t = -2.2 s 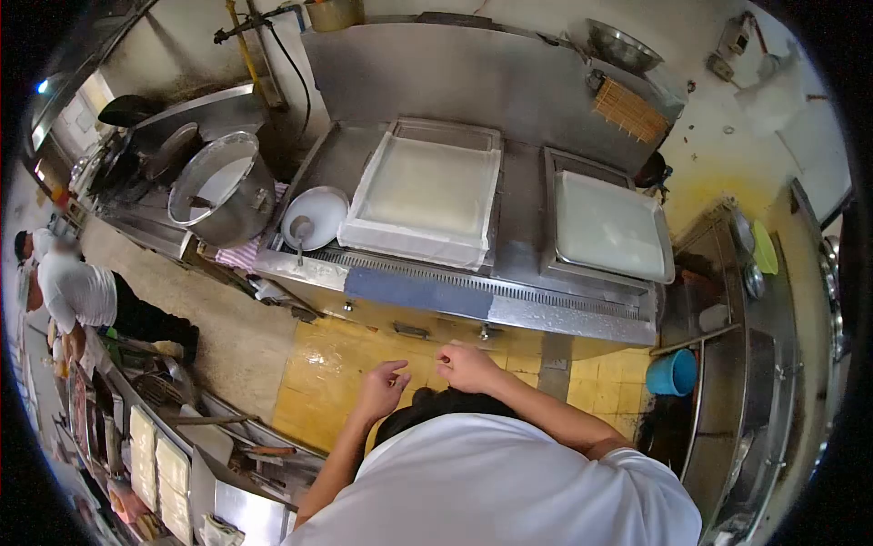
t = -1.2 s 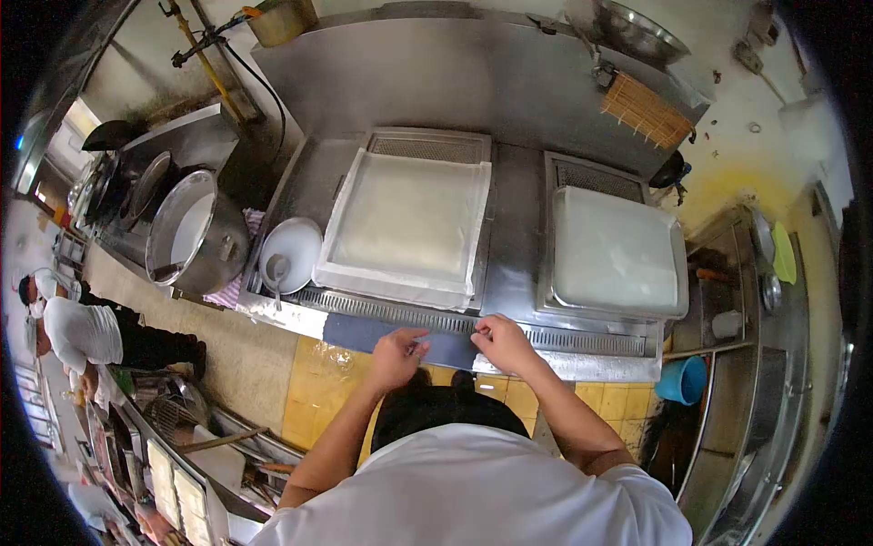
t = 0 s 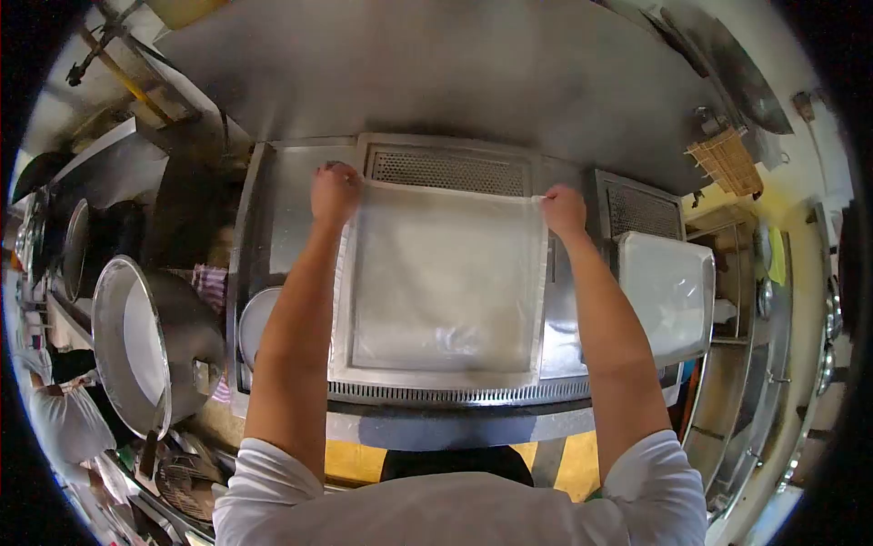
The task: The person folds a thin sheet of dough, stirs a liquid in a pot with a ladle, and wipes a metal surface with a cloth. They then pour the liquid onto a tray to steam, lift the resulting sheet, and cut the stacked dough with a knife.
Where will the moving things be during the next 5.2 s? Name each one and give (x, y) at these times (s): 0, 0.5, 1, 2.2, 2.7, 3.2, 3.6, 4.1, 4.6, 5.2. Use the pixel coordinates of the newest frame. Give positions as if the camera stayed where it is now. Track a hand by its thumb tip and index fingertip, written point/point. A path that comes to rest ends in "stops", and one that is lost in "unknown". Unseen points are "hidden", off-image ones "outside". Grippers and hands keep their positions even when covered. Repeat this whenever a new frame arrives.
white steaming cloth: (442, 284) (445, 304) (454, 533) outside outside outside stops
thin steamed dough sheet: (443, 281) (446, 312) outside outside outside outside stops
left hand: (353, 176)/(353, 172) (291, 249)/(285, 246) outside unknown
right hand: (544, 200)/(547, 201) (607, 249)/(614, 246) (639, 533)/(649, 534) unknown

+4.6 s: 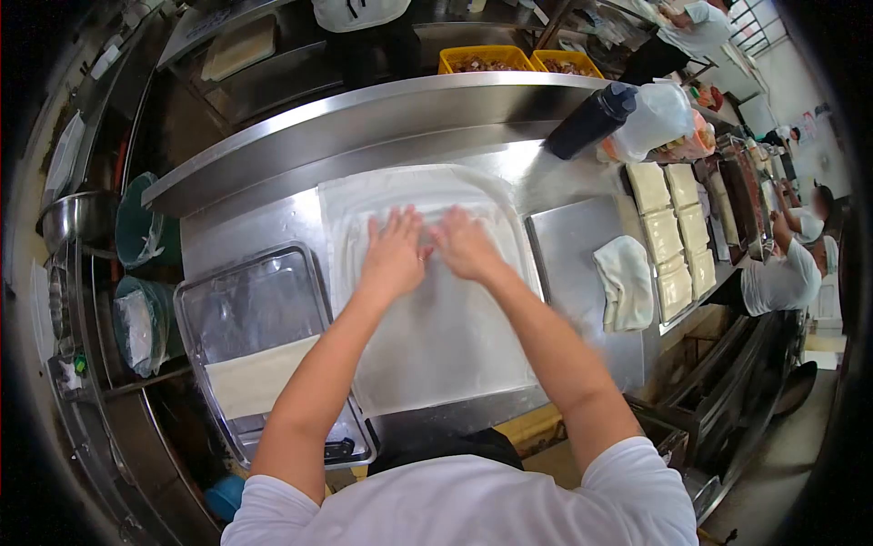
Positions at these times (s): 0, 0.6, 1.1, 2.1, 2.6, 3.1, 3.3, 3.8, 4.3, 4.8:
white steaming cloth: (434, 287) (434, 287) (434, 302) (440, 302) (454, 370) (489, 394) stops
left hand: (421, 248)/(411, 214) (346, 243)/(322, 218) (321, 238)/(317, 237) (356, 320)/(355, 318) (387, 441)/(384, 434) (514, 472)/(516, 456) (520, 482)/(528, 470) (481, 531)/(491, 524) outside outside
right hand: (431, 232)/(446, 212) (494, 213)/(505, 191) (522, 211)/(521, 207) (516, 288)/(515, 270) (537, 401)/(535, 386) (548, 469)/(566, 444) (551, 483)/(576, 460) (482, 541)/(513, 533) outside outside

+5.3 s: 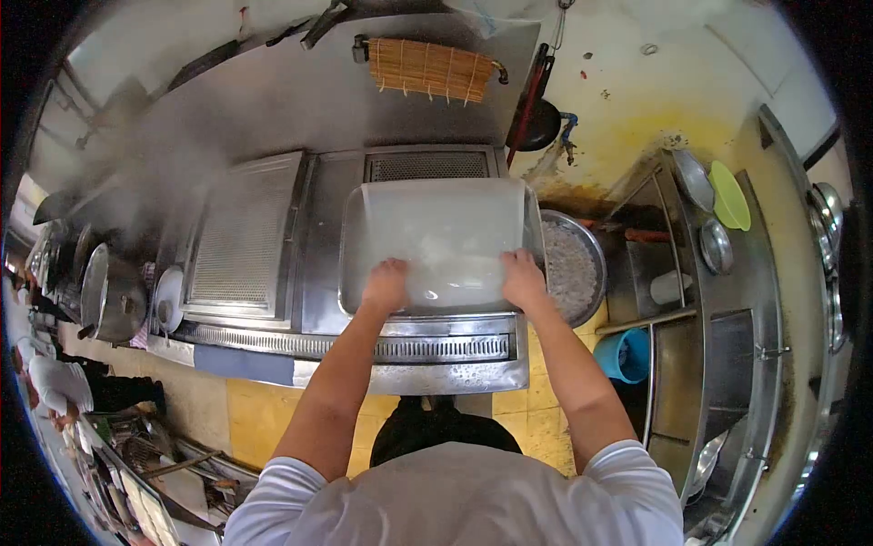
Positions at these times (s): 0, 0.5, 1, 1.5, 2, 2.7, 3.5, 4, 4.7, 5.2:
white steaming cloth: (445, 242) (445, 244) (444, 254) (444, 264) (444, 239) (255, 218) (106, 290) (137, 289) (245, 289) (261, 266)
left hand: (400, 285)/(403, 268) (387, 260)/(390, 250) (384, 256)/(386, 253) (390, 214)/(388, 214) (339, 198)/(337, 205) (85, 217)/(100, 208) (41, 274)/(44, 266) (74, 263)/(79, 260) (180, 248)/(180, 251) (189, 207)/(190, 209)
right hand: (510, 277)/(505, 255) (514, 257)/(515, 249) (515, 248)/(516, 244) (503, 221)/(504, 218) (553, 193)/(549, 192) (455, 32)/(449, 21) (67, 256)/(79, 252) (123, 278)/(131, 280) (275, 244)/(279, 245) (298, 197)/(306, 195)

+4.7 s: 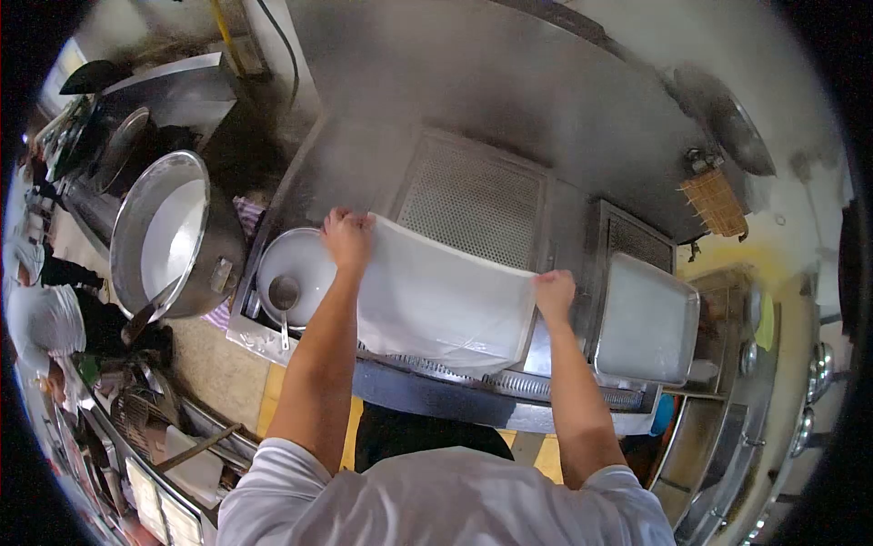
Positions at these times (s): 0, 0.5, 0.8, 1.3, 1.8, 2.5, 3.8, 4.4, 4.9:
white steaming cloth: (445, 300) (455, 273) (458, 269) (451, 261) (441, 261) (451, 256) stops
left hand: (370, 219)/(363, 221) (393, 162)/(389, 164) (398, 152)/(394, 149) (389, 144)/(387, 134) (395, 171)/(402, 150) (377, 263)/(380, 245) (483, 327)/(486, 316) (417, 360)/(420, 349) (362, 366)/(365, 358)
right hand: (537, 277)/(541, 279) (554, 226)/(560, 228) (561, 210)/(563, 216) (518, 212)/(525, 213) (402, 160)/(399, 156) (386, 296)/(385, 288) (567, 241)/(586, 230) (535, 247)/(557, 215) (473, 296)/(481, 279)

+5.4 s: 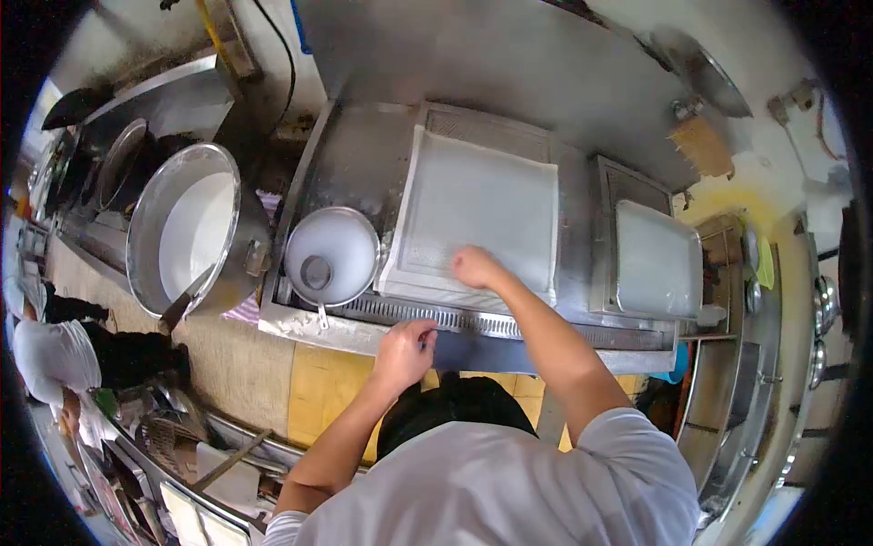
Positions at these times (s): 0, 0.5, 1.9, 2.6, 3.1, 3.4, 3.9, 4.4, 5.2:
long ladle with wooden handle: (191, 291) (191, 291) (204, 232) (205, 258) (214, 246) (210, 261) (216, 240) (221, 226) (209, 260)
left hand: (431, 336)/(432, 326) (478, 333)/(479, 323) (171, 319)/(169, 312) stops
right hand: (458, 267)/(460, 270) (526, 305)/(524, 299) (184, 255)/(190, 251) (200, 300)/(193, 280) (175, 266)/(190, 252) (200, 296)/(205, 287) (185, 250)/(196, 245) (219, 264)/(228, 256) (202, 283)/(214, 294)

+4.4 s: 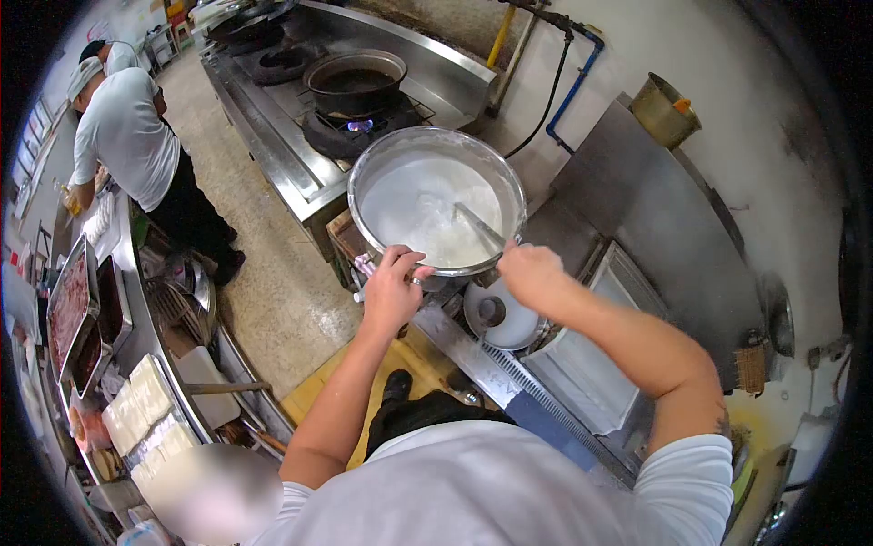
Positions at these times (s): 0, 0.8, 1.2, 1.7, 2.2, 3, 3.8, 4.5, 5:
long ladle with wooden handle: (483, 229) (471, 250) (493, 244) (543, 277) (543, 226) (452, 143) (355, 148) (352, 184) (361, 195)
small metal measuring cup with handle: (491, 310) (491, 310) (491, 310) (491, 310) (491, 310) (501, 301) (465, 165) (432, 191) (448, 195)
left hand: (430, 269)/(421, 259) (430, 269)/(423, 260) (432, 270)/(425, 259) (534, 309)/(557, 276) (567, 252)/(583, 250) (449, 119)/(449, 110) (346, 135)/(346, 128) (359, 179)/(360, 174) (368, 201)/(352, 178)
right hand: (516, 270)/(518, 268) (504, 275)/(510, 291) (530, 300)/(523, 301) (568, 343)/(565, 315) (526, 334)/(526, 329) (500, 323)/(495, 322) (484, 184)/(484, 186) (446, 204)/(448, 207) (470, 212)/(472, 219)

